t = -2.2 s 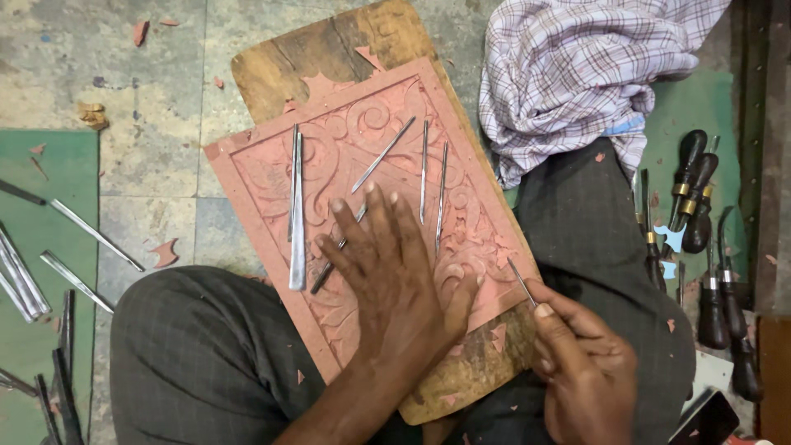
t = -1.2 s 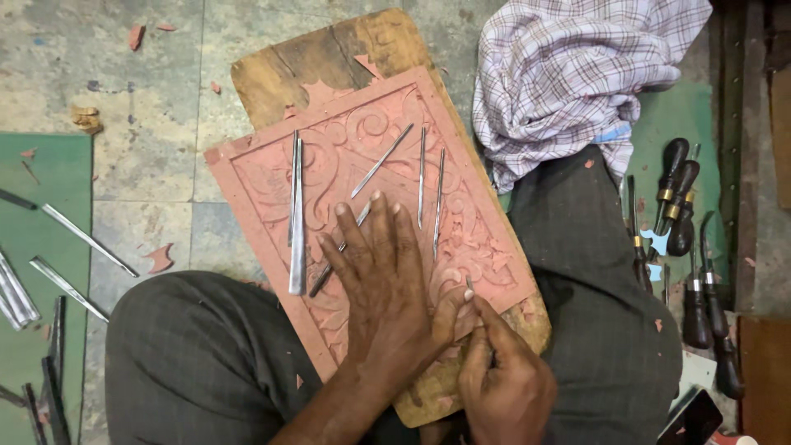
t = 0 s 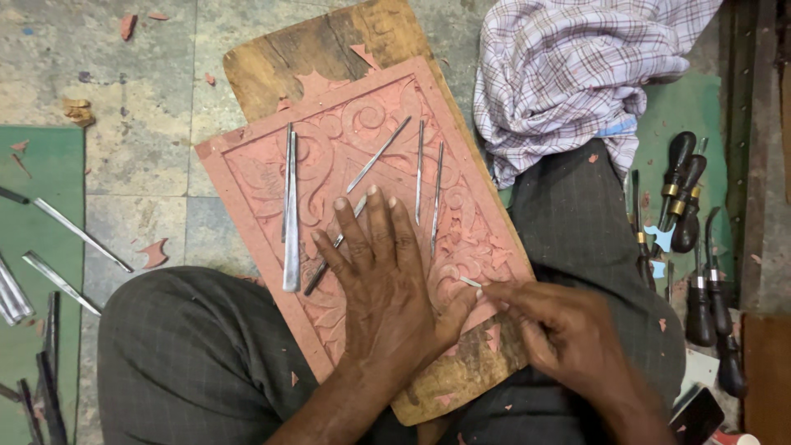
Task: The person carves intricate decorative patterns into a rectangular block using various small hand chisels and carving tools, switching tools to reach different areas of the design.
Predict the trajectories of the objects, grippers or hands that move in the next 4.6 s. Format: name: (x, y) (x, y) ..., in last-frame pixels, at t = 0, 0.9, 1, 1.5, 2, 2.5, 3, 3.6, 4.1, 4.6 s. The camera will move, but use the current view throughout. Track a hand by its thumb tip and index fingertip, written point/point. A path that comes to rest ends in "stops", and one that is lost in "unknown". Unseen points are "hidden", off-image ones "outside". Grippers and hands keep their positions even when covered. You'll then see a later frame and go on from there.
pink carved rectangular block: (366, 222) (366, 222) (371, 220) (340, 216) stops
wooden work board: (382, 204) (382, 204) (387, 202) (359, 193) (348, 165) stops
thin steel chisel: (477, 286) (472, 293) (463, 286) (509, 279) (508, 224) (480, 210) (482, 201) (482, 194) (488, 169) (483, 194)
left hand: (474, 290)/(391, 206) outside (332, 0)/(282, 11) (237, 53)/(193, 99) (270, 77)/(216, 43) (490, 193)/(445, 76) (492, 180)/(444, 76) (488, 175)/(438, 77) (486, 173)/(436, 75) (478, 144)/(436, 75)
right hand: (523, 317)/(496, 285) (474, 315)/(475, 295) (467, 309)/(468, 291) (502, 262)/(506, 250) (514, 244)/(523, 219) (478, 233)/(487, 209) (480, 225)/(486, 196) (484, 213)/(486, 187) (494, 186)/(502, 161) (486, 223)/(493, 196)

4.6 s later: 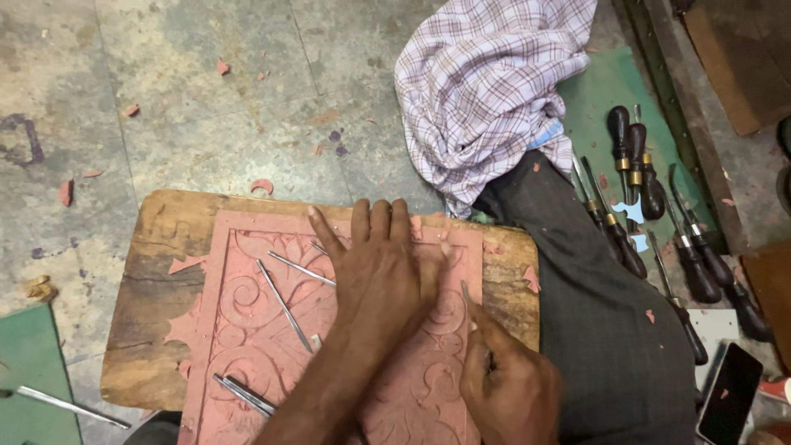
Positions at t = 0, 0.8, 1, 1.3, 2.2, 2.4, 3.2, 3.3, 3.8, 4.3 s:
thin steel chisel: (467, 303) (470, 302) (468, 306) (465, 296) (467, 273) (490, 310) (469, 303) stops
left hand: (448, 254)/(390, 200) (466, 286)/(394, 203) (463, 288)/(393, 204) (458, 279)/(391, 207) (458, 281)/(393, 208) (458, 293)/(392, 207) stops
right hand: (478, 333)/(478, 303) (474, 321)/(473, 293) (474, 322)/(471, 294) (472, 306)/(468, 285) (480, 297)/(478, 269) (495, 319)/(496, 285) (480, 323)/(475, 297) stops

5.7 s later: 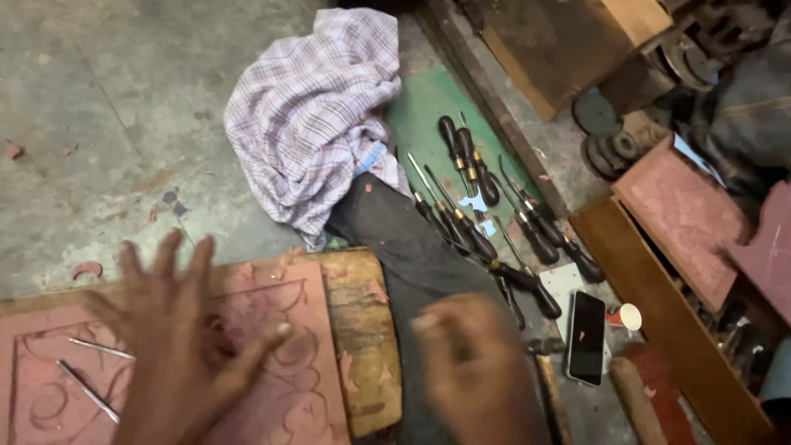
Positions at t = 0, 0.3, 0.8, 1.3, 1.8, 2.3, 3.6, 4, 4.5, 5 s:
thin steel chisel: hidden (299, 356) (332, 380) stops
dark-handled chisel with brass ferrule: (497, 267) (497, 267) (524, 246) (541, 296) (405, 375) (397, 375) (416, 345) (404, 371) (394, 367) (383, 350)
right hand: (433, 320)/(437, 318) (307, 373)/(318, 363) (534, 267)/(533, 243) (507, 320)/(516, 293) (430, 402)/(430, 366) (426, 401)/(423, 371) (452, 370)/(444, 331) (432, 393)/(426, 360) (424, 389)/(421, 356) (421, 373)/(418, 337)

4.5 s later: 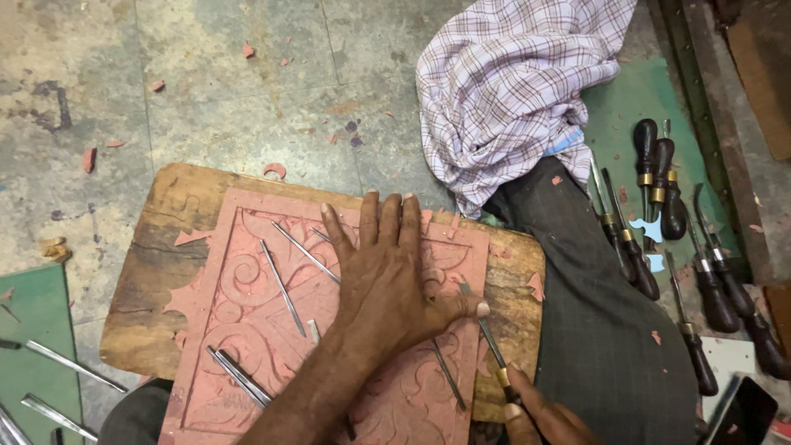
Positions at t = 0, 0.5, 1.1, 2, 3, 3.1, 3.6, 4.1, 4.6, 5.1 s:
dark-handled chisel with brass ferrule: (503, 373) (512, 354) (502, 372) (509, 371) (505, 379) (499, 375) (522, 376) (516, 376) (526, 370) (507, 378)
left hand: (488, 312)/(402, 199) (486, 301)/(401, 197) (484, 310)/(397, 203) (486, 321)/(397, 199) (483, 326)/(399, 201) (482, 324)/(398, 200) (475, 349)/(404, 198) (489, 323)/(401, 200) stops
right hand: (516, 404)/(518, 371) (529, 390)/(534, 354) (513, 405)/(519, 372) (519, 402)/(523, 364) (522, 406)/(523, 373) (514, 408)/(515, 372) (524, 405)/(525, 372) (533, 411)/(529, 371) (544, 394)/(537, 360) (519, 406)/(520, 367)

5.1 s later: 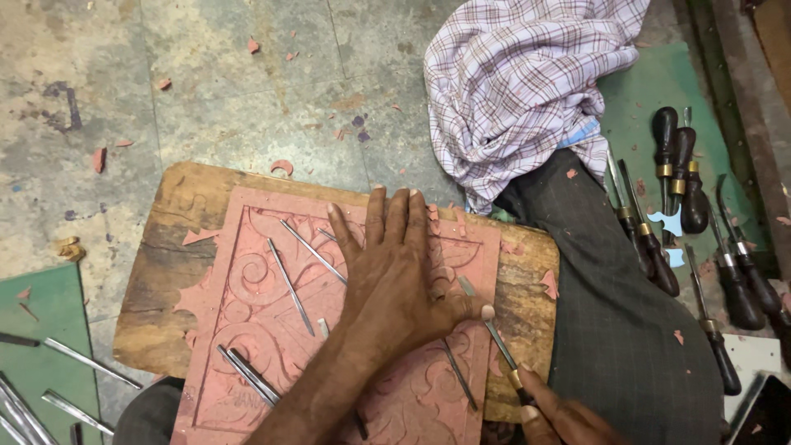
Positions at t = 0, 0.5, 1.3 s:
dark-handled chisel with brass ferrule: (515, 376) (502, 378) (610, 353)
left hand: (494, 319)/(408, 196) (489, 319)/(410, 199) (448, 303)/(432, 235)
right hand: (527, 405)/(529, 365) (513, 401)/(515, 370) (617, 396)/(627, 349)

